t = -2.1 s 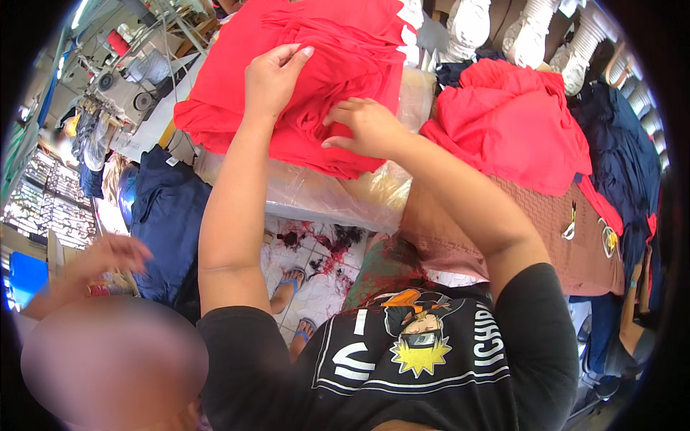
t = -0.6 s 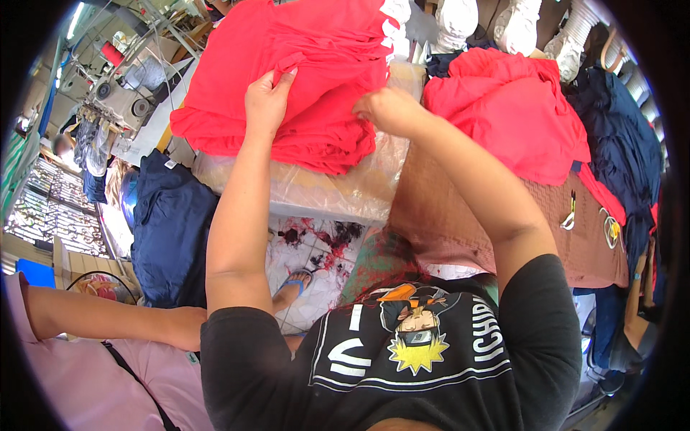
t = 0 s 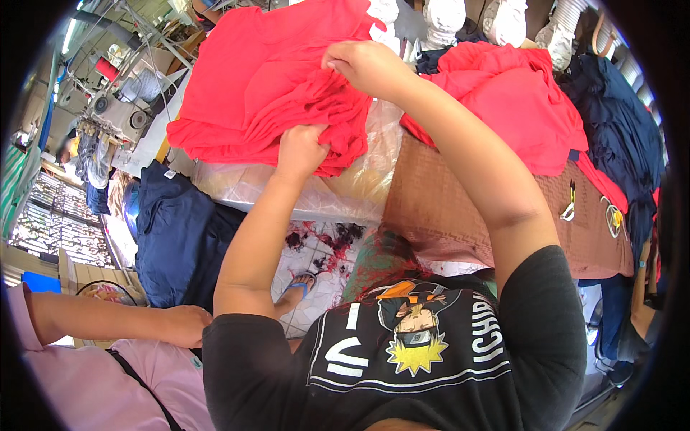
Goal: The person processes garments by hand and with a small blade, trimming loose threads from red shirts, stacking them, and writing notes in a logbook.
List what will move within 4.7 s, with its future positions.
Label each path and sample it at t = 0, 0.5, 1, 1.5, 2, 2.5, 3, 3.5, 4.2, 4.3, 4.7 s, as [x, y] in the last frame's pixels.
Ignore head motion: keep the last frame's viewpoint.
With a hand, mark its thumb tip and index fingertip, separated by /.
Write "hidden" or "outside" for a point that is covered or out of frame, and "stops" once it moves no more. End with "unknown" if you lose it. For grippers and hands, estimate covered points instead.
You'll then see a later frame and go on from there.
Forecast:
left hand: [330, 143]/[328, 128] [281, 76]/[264, 68] [264, 39]/[259, 37] [273, 40]/[262, 55] [314, 105]/[306, 93] [293, 82]/[283, 71] [293, 79]/[289, 78] [303, 96]/[287, 77] [287, 73]/[289, 77] [285, 74]/[286, 77] [344, 134]/[339, 114]
right hand: [333, 63]/[329, 62] [343, 76]/[341, 67] [342, 102]/[329, 91] [308, 110]/[307, 99] [294, 71]/[295, 60] [312, 75]/[316, 70] [307, 103]/[309, 86] [301, 99]/[301, 88] [344, 128]/[344, 113] [354, 122]/[350, 111] [334, 79]/[328, 76]

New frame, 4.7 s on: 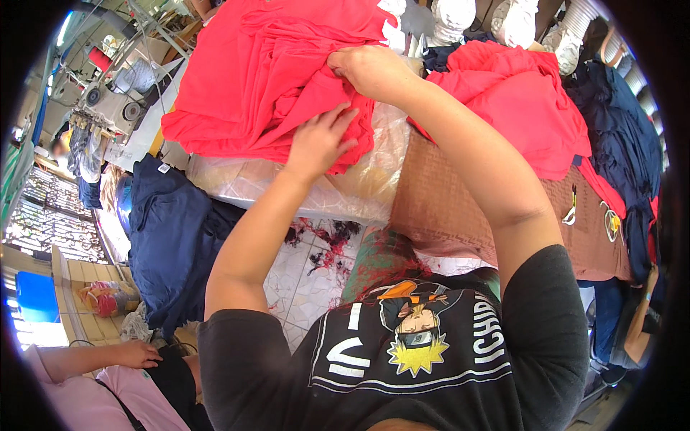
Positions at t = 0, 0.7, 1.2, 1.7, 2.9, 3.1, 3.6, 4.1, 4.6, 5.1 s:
left hand: [351, 130]/[346, 110] [315, 76]/[293, 80] [317, 103]/[308, 101] [304, 92]/[291, 92] [293, 88]/[275, 79] [337, 124]/[325, 108] [313, 89]/[305, 92] [327, 143]/[319, 130] [305, 104]/[297, 102] [335, 149]/[326, 138]
right hand: [343, 73]/[337, 69] [333, 95]/[331, 93] [327, 95]/[326, 84] [339, 94]/[330, 91] [307, 93]/[311, 88] [307, 94]/[311, 88] [336, 131]/[333, 122] [324, 98]/[326, 93] [340, 139]/[341, 125] [332, 105]/[332, 101]

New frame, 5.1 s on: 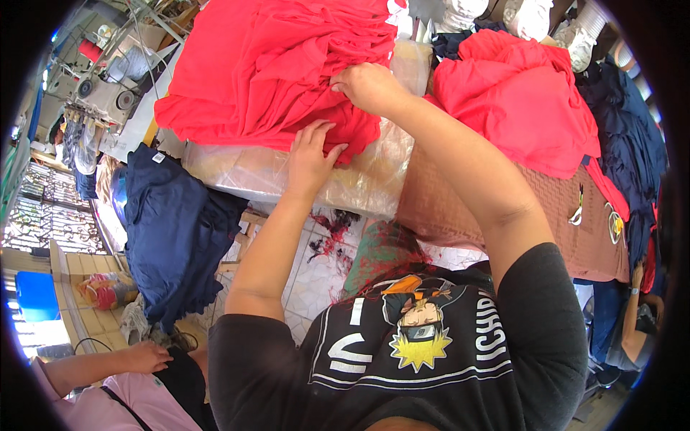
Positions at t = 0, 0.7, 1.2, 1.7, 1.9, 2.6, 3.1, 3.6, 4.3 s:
left hand: [339, 136]/[330, 125] [316, 100]/[310, 98] [352, 137]/[342, 123] [333, 102]/[320, 100] [336, 128]/[325, 115] [325, 102]/[315, 102] [336, 146]/[327, 138] [344, 164]/[330, 153] [435, 171]/[431, 150]
right hand: [337, 89]/[337, 86] [356, 140]/[355, 130] [336, 97]/[342, 91] [349, 130]/[349, 125] [344, 114]/[345, 112] [337, 154]/[339, 147] [329, 119]/[333, 118] [409, 194]/[405, 170] [546, 214]/[552, 201]

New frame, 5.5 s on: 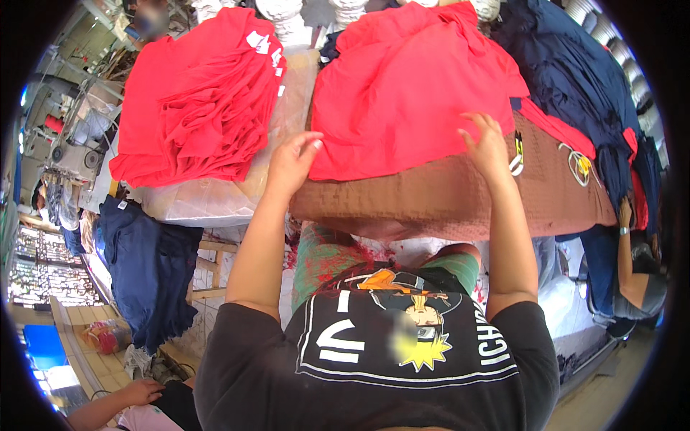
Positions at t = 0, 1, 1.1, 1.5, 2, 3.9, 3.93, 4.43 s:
red shirt: [410, 106] [403, 121] [401, 118] [400, 130] [412, 133] [410, 122] stops
left hand: [320, 146]/[318, 139] [281, 164]/[278, 152] [279, 157]/[273, 146] [287, 154]/[282, 142] [272, 148]/[284, 141] [366, 145]/[368, 134] [369, 143]/[371, 133] [312, 54]/[308, 53]
right hand: [464, 133]/[467, 117] [440, 169]/[442, 151] [429, 164]/[430, 151] [502, 126]/[495, 126] [505, 114]/[501, 112] [437, 171]/[446, 141] [434, 172]/[444, 143] [435, 185]/[445, 153]

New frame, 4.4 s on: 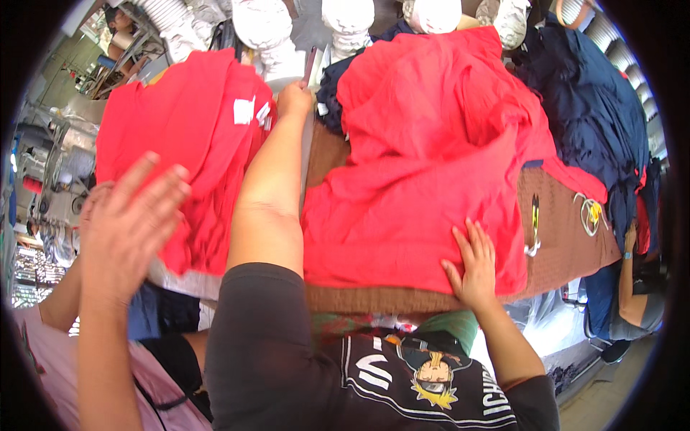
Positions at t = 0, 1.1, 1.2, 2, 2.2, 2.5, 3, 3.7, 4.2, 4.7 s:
red shirt: [431, 205] [431, 205] [431, 205] [431, 205] [426, 185] [406, 204] [412, 223] [430, 207] stops
white paper logbook: [315, 69] [309, 38] [292, 43] [272, 192] [297, 169] [280, 187] [278, 187] [283, 186] [282, 186] [262, 211]
left hand: [306, 88]/[302, 86] [291, 57]/[288, 60] [277, 65]/[275, 70] [263, 226]/[261, 215] [283, 203]/[275, 191] [266, 225]/[259, 212] [265, 221]/[258, 211] [269, 206]/[262, 200] [277, 197]/[276, 193] [240, 240]/[231, 215]
right hand: [445, 263]/[459, 229] [447, 267]/[459, 233] [447, 264]/[458, 229] [446, 94]/[461, 70] [479, 55]/[490, 56] [417, 192]/[430, 159] [450, 222]/[466, 183] [354, 238]/[354, 199] [304, 207]/[312, 184] [310, 203]/[308, 187]

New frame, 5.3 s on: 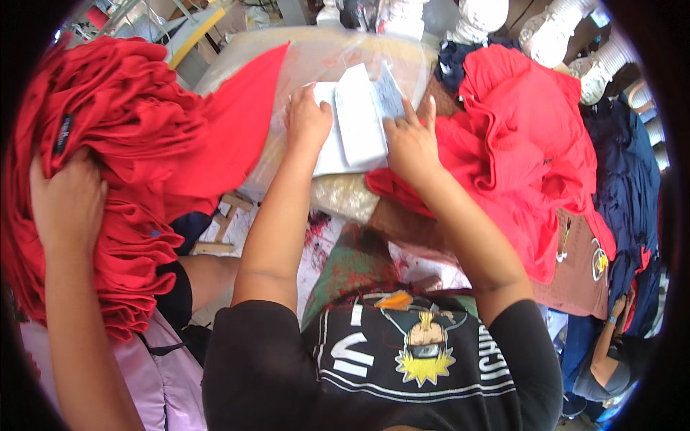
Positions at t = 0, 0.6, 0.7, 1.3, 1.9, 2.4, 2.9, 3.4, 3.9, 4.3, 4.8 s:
stack of red shirts: [119, 156] [119, 109] [120, 109] [144, 95] [118, 99] [100, 137] [91, 306] [91, 306] hidden hidden hidden
white paper logbook: [350, 124] [352, 127] [351, 127] [355, 127] [351, 116] [365, 109] [347, 118] [356, 117] [359, 119] [354, 114] [343, 119]
left hand: [321, 101]/[314, 85] [271, 57]/[263, 56] [268, 55]/[261, 55] [268, 35]/[273, 35] [275, 87]/[268, 73] [202, 166]/[198, 147] [363, 242]/[356, 207] [371, 148]/[352, 122] [371, 149]/[352, 124] [373, 149]/[354, 126] [335, 117]/[340, 117]
right hand: [397, 140]/[393, 125] [395, 152]/[391, 137] [395, 152]/[391, 136] [397, 151]/[396, 132] [398, 137]/[399, 131] [394, 139]/[408, 121] [356, 151]/[341, 128] [399, 142]/[426, 115] [399, 145]/[426, 124] [407, 140]/[411, 131] [351, 167]/[346, 132]

